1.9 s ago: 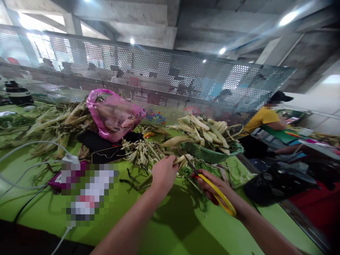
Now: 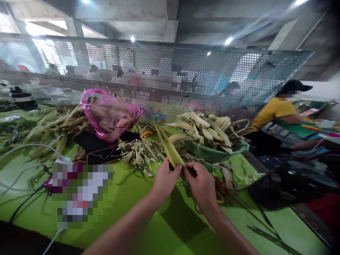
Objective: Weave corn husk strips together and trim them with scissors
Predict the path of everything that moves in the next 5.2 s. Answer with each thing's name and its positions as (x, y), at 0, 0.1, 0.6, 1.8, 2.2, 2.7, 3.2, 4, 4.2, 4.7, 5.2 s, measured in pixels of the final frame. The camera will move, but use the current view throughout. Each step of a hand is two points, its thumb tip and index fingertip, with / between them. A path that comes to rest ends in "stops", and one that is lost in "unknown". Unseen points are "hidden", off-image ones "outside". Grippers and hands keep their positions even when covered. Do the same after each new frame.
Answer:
pale green corn husk: (171, 151) (172, 151) (178, 154) (180, 154) (181, 154) (159, 148) (169, 150) (187, 154) (185, 153) (173, 153) (176, 155)
bundle of corn husk strips: hidden hidden hidden hidden hidden (260, 154) (262, 164) (201, 153) (206, 153) (199, 156) (200, 156)
left hand: (180, 166)/(179, 162) (177, 165)/(178, 163) (176, 171)/(177, 166) (177, 171)/(181, 168) (177, 171)/(179, 168) (164, 161)/(164, 159) (172, 162)/(171, 160) (181, 164)/(182, 167) (179, 162)/(182, 168) (181, 162)/(181, 166) (190, 169)/(185, 169)
right hand: (185, 167)/(185, 168) (184, 166)/(184, 170) (183, 171)/(183, 168) (181, 173)/(183, 172) (181, 168)/(180, 169) (251, 171)/(248, 171) (216, 174)/(216, 168) (184, 169)/(184, 164) (187, 168)/(187, 165) (180, 171)/(180, 170) (184, 173)/(183, 171)

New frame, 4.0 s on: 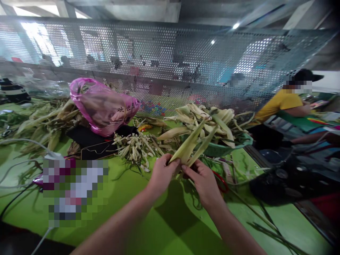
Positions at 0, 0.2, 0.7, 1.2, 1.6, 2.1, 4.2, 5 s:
pale green corn husk: (186, 149) (185, 148) (171, 147) (174, 150) (178, 150) (179, 149) (167, 144) (180, 147)
bundle of corn husk strips: (202, 147) (207, 147) (200, 151) (201, 151) (204, 150) (203, 150) (244, 160) (206, 150)
left hand: (179, 160)/(181, 162) (177, 157)/(180, 164) (180, 157)/(180, 161) (189, 165)/(184, 164) (184, 162)/(182, 161) (178, 164)/(180, 162) (168, 154)/(168, 158) (177, 161)/(178, 161)
right hand: (183, 164)/(182, 159) (186, 164)/(186, 161) (179, 166)/(179, 165) (182, 169)/(182, 166) (184, 165)/(184, 163) (182, 166)/(182, 165) (216, 172)/(214, 170) (180, 162)/(182, 161)

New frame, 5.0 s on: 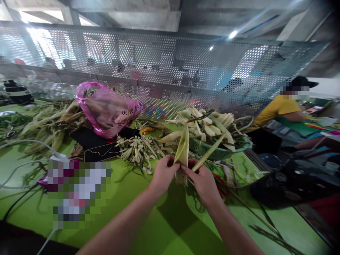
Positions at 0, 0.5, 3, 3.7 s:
pale green corn husk: (183, 150) (180, 152) (171, 149) (179, 157)
bundle of corn husk strips: (208, 153) (202, 153) (234, 155) (198, 155)
left hand: (179, 164)/(180, 163) (178, 166)/(179, 165) (175, 158)/(174, 159) (182, 167)/(179, 163)
right hand: (183, 165)/(184, 164) (182, 166)/(183, 167) (223, 163)/(220, 165) (183, 165)/(185, 167)

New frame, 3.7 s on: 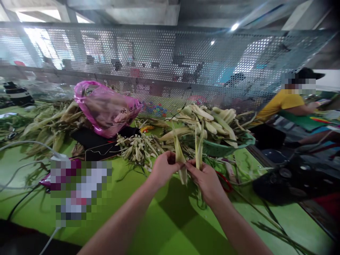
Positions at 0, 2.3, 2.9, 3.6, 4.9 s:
pale green corn husk: (180, 155) (167, 148) (182, 157) (183, 156) (158, 148)
bundle of corn husk strips: (199, 152) (238, 155) (203, 153) (201, 153) (276, 147)
left hand: (183, 165)/(180, 161) (175, 155)/(174, 157) (183, 163)/(183, 162) (182, 162)/(180, 163) (160, 149)/(156, 143)
right hand: (184, 162)/(186, 165) (224, 163)/(219, 164) (185, 163)/(187, 162) (182, 165)/(184, 164) (264, 162)/(252, 158)

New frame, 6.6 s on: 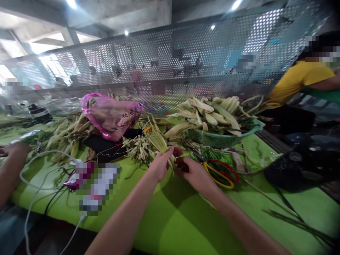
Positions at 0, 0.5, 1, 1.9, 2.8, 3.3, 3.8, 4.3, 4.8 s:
bundle of corn husk strips: (161, 145) (162, 147) (169, 151) (165, 147) (157, 142) (192, 154) (192, 156) (162, 151) (159, 143)
left hand: (175, 147)/(179, 150) (175, 148)/(182, 146) (177, 149)/(182, 147) (175, 149)/(174, 154) (164, 142)/(164, 140) (190, 157)/(197, 153) (193, 160)/(192, 170) (159, 138)/(162, 141) (160, 140)/(162, 143)
right hand: (177, 170)/(174, 163) (180, 163)/(179, 155) (183, 160)/(181, 161) (183, 168)/(177, 160) (204, 146)/(201, 146) (190, 154)/(187, 154) (190, 154)/(190, 153) (167, 170)/(166, 158) (171, 166)/(172, 175)

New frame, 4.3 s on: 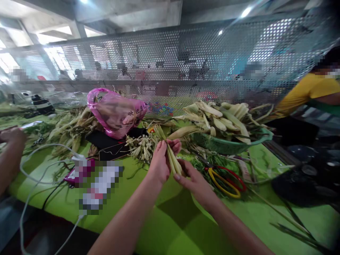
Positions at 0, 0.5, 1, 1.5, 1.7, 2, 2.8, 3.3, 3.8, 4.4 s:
bundle of corn husk strips: (169, 153) (166, 145) (162, 142) (158, 142) (159, 141) (158, 141) (157, 138) (171, 154) (177, 157) (166, 143)
thin green tying strip: hidden hidden hidden hidden hidden (195, 165) (183, 156) (176, 151) (180, 150) (180, 153)
left hand: (166, 140)/(169, 143) (168, 142)/(170, 145) (167, 142)/(167, 148) (160, 141)/(161, 146) (162, 142)/(163, 147) (161, 141)/(162, 146) (160, 139)/(162, 145) (172, 145)/(171, 153) (178, 153)/(177, 160) (167, 142)/(169, 149)
right hand: (174, 174)/(173, 161) (177, 170)/(177, 179) (214, 157)/(210, 153) (216, 190)/(213, 189) (206, 181)/(199, 177) (198, 165)/(199, 166) unknown

